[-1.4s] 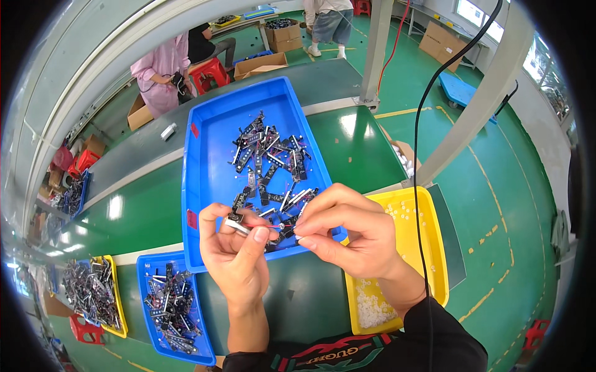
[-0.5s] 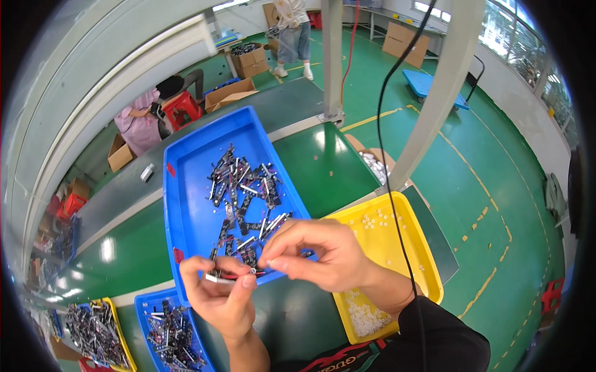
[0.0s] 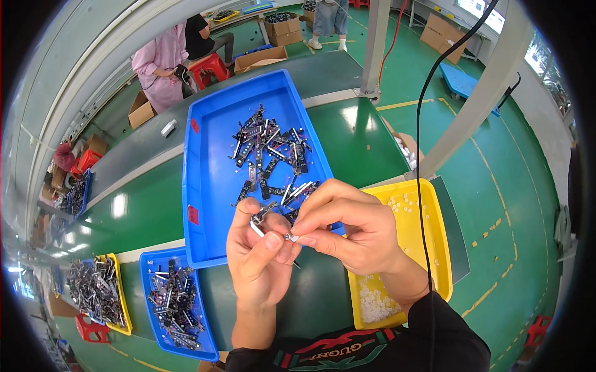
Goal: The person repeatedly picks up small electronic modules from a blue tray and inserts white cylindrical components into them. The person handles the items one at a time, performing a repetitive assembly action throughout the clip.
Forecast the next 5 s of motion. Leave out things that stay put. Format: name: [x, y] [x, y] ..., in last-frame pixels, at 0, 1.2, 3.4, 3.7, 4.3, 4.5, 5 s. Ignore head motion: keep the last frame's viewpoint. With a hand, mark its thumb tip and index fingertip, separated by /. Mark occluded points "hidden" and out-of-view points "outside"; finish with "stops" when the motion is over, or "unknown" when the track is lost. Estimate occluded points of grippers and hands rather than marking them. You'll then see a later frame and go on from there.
black circuit module with silver edge: [262, 221] [300, 236] hidden hidden hidden hidden hidden
left hand: [271, 233]/[256, 199] [329, 244]/[323, 212] [291, 205]/[292, 186] [291, 206]/[290, 194] [282, 200]/[278, 186] [294, 218]/[286, 197] [292, 211]/[289, 201]
right hand: [302, 244]/[298, 230] [340, 242]/[337, 195] [370, 223]/[372, 221] [370, 220]/[371, 218] [378, 216]/[378, 215] [378, 222]/[377, 220] [383, 227]/[381, 225]

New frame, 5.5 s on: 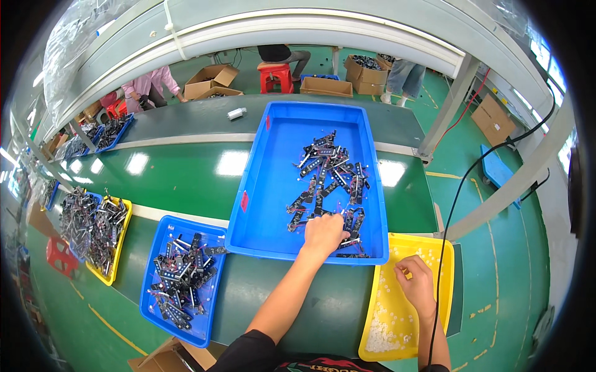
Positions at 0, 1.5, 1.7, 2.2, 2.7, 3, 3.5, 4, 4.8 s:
black circuit module with silver edge: hidden [349, 200] [343, 216] [336, 218] [329, 208] [328, 213] [336, 237] [353, 258] [358, 261]
small white cylindrical cap: hidden [396, 231] [385, 237] [378, 239] [383, 240] [382, 242] [377, 240] [378, 235] [381, 246]
left hand: [344, 234]/[338, 225] [339, 206]/[330, 189] [337, 213]/[325, 193] [335, 199]/[335, 192] [347, 209]/[337, 196] [348, 211]/[337, 203] [360, 225]/[347, 220] [367, 234]/[364, 235] [372, 259]/[361, 234]
right hand: [400, 271]/[402, 267] [396, 236]/[402, 226] [388, 241]/[393, 230] [380, 248]/[385, 237] [384, 245]/[386, 234] [384, 247]/[389, 238] [378, 246]/[384, 236] [379, 241]/[388, 228] [385, 249]/[387, 238]

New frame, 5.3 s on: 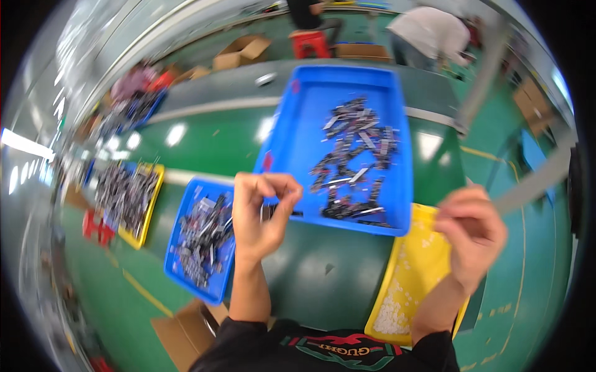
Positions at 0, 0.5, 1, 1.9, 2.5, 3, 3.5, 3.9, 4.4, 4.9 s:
black circuit module with silver edge: [273, 212] [200, 207] hidden hidden hidden hidden hidden hidden hidden hidden
black circuit module with silver edge: hidden hidden hidden [317, 162] [371, 186] [373, 182] [360, 188] [345, 175] [357, 192] [367, 195]
small white cylindrical cap: hidden hidden hidden hidden hidden hidden [408, 191] [390, 201] [392, 210] [392, 217]
left hand: [294, 196]/[265, 188] [201, 205]/[193, 195] [260, 203]/[253, 180] [296, 140]/[299, 145] [365, 175]/[372, 156] [373, 201]/[371, 152] [356, 174]/[359, 139] [356, 178]/[342, 135] [374, 202]/[353, 155] [383, 213]/[367, 162]
right hand: [433, 222]/[446, 210] [458, 210]/[462, 199] [457, 222]/[467, 207] [399, 207]/[401, 197] [376, 208]/[379, 198] [399, 208]/[404, 195] [407, 200]/[411, 181] [392, 210]/[395, 196] [394, 217]/[397, 203] [390, 223]/[394, 207]

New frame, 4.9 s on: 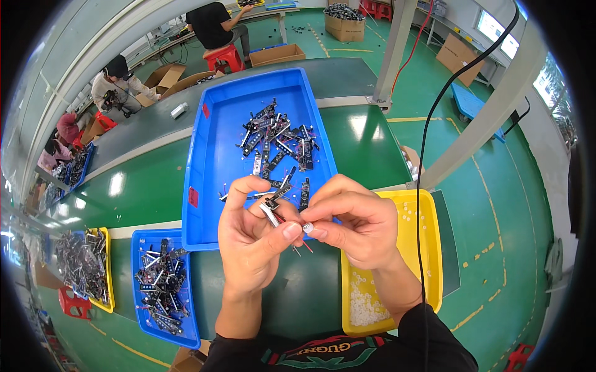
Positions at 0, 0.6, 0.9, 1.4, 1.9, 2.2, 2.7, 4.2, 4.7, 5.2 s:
black circuit module with silver edge: [273, 213] [264, 240] [146, 260] [152, 252] hidden hidden hidden hidden hidden hidden
black circuit module with silver edge: hidden [231, 193] [231, 193] [231, 193] [231, 193] [234, 195] [239, 198] [255, 192] [241, 190] [245, 179]
small white cylindrical cap: [307, 228] [296, 230] hidden hidden hidden hidden hidden hidden hidden hidden
handful of small white caps: hidden hidden hidden hidden hidden hidden [356, 316] [399, 262] stops
left hand: [295, 227]/[265, 179] [278, 250]/[263, 212] [153, 257]/[144, 244] [155, 260]/[148, 252] [189, 228]/[175, 210] [250, 202]/[239, 175] [249, 215]/[252, 195] [255, 196]/[255, 190] [239, 193]/[241, 179] [240, 192]/[245, 172]
right hand: [308, 233]/[305, 217] [301, 234]/[296, 218] [357, 252]/[353, 230] [359, 275]/[367, 244] [357, 315]/[355, 286] [361, 320]/[354, 300] [356, 320]/[360, 308] [397, 248]/[396, 260] [404, 243]/[406, 258] [404, 241]/[398, 250]

